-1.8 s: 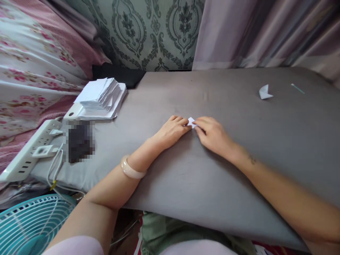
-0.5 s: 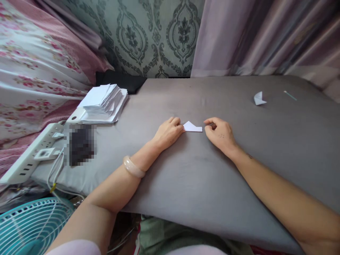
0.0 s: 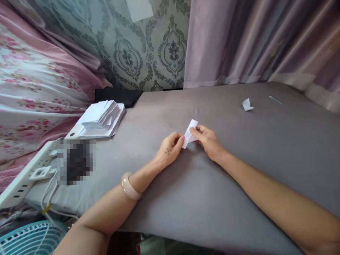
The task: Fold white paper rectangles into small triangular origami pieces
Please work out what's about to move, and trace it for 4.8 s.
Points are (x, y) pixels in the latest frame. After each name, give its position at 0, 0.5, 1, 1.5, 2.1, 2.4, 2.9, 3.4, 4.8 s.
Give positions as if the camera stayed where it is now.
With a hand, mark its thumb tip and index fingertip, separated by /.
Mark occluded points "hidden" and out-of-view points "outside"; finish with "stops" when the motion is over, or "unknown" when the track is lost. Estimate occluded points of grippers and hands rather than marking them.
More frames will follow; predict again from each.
white folded origami paper: (190, 134) (185, 139) (182, 138) (182, 133) (181, 132) (181, 135) (182, 136) (189, 137) (191, 139)
left hand: (184, 137)/(183, 142) (183, 132)/(184, 133) (181, 130)/(183, 131) (180, 130)/(182, 130) (180, 130)/(182, 128) (179, 130)/(181, 128) (180, 130)/(181, 129) (188, 131)/(189, 130) (191, 132)/(192, 132)
right hand: (190, 129)/(189, 130) (183, 138)/(187, 132) (185, 138)/(180, 131) (184, 137)/(180, 127) (184, 135)/(179, 127) (185, 133)/(183, 125) (182, 133)/(182, 130) (190, 129)/(196, 125) (195, 131)/(193, 131)

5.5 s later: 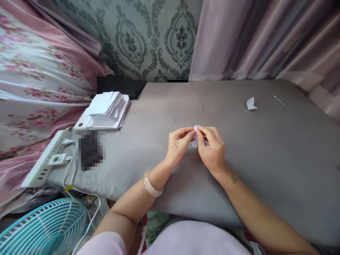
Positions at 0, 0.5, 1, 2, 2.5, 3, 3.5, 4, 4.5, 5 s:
white folded origami paper: (195, 138) (195, 142) (194, 144) (195, 144) (194, 145) (194, 143) (194, 145) (192, 146) (189, 146) (190, 143)
left hand: (197, 131)/(198, 129) (198, 132)/(199, 130) (198, 133)/(199, 131) (197, 131)/(197, 130) (195, 131)/(196, 131) (195, 130)/(194, 129) (194, 131)/(193, 133) (193, 132)/(192, 133) (191, 131)/(191, 131) (193, 129)/(192, 130)
right hand: (200, 133)/(195, 128) (199, 132)/(196, 130) (198, 131)/(197, 131) (198, 133)/(196, 133) (196, 133)/(196, 139) (195, 133)/(193, 131) (193, 135)/(194, 131) (193, 136)/(192, 131) (197, 139)/(188, 130) (200, 139)/(189, 130)

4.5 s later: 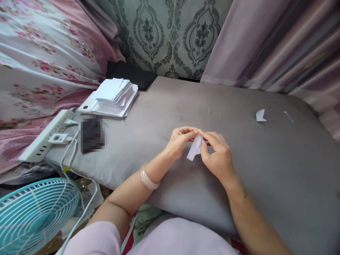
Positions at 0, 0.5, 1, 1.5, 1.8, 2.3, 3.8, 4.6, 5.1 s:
white folded origami paper: (195, 147) (196, 145) (200, 146) (199, 149) (199, 149) (192, 144) (199, 142) (197, 143) (202, 140)
left hand: (200, 133)/(200, 133) (204, 131)/(201, 132) (205, 133)/(203, 134) (204, 135)/(201, 137) (203, 135)/(199, 136) (193, 130)/(190, 131) (202, 132)/(199, 135) (200, 130)/(199, 132) (204, 133)/(203, 131)
right hand: (204, 142)/(197, 132) (208, 142)/(199, 132) (206, 135)/(202, 135) (202, 137)/(202, 139) (202, 137)/(200, 137) (199, 146)/(188, 138) (203, 139)/(207, 138) (202, 141)/(198, 132) (208, 139)/(205, 130)

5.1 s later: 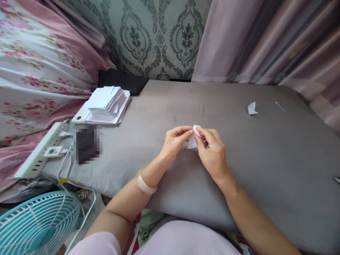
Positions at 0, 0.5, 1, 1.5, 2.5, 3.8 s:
white folded origami paper: (193, 139) (194, 135) (195, 135) (194, 136) (195, 142) (194, 146)

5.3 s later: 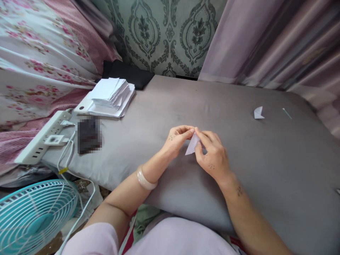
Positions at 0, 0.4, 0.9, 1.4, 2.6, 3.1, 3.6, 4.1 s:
white folded origami paper: (192, 145) (195, 145) (198, 144) (197, 147) (193, 131) (201, 124) stops
left hand: (197, 131)/(197, 132) (199, 131)/(197, 130) (202, 133)/(200, 134) (202, 131)/(198, 133) (194, 117)/(193, 120) (201, 121)/(198, 122) stops
right hand: (201, 144)/(195, 128) (205, 142)/(195, 127) (203, 135)/(200, 135) (199, 132)/(198, 135) (193, 118)/(194, 122) (203, 114)/(202, 117) stops

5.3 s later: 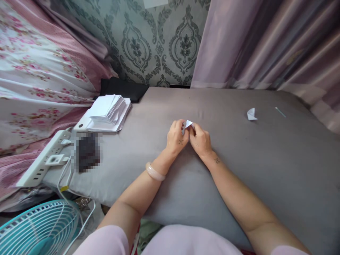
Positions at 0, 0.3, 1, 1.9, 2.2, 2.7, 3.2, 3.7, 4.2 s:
left hand: (186, 129)/(187, 123) (183, 129)/(185, 122) (183, 128)/(185, 121) (185, 125)/(183, 122) (185, 126)/(184, 127) (185, 126)/(184, 129) (184, 126)/(181, 131) stops
right hand: (190, 127)/(187, 125) (189, 129)/(187, 123) (192, 132)/(185, 120) (187, 127)/(186, 128) (189, 126)/(190, 129) (185, 131)/(184, 133) stops

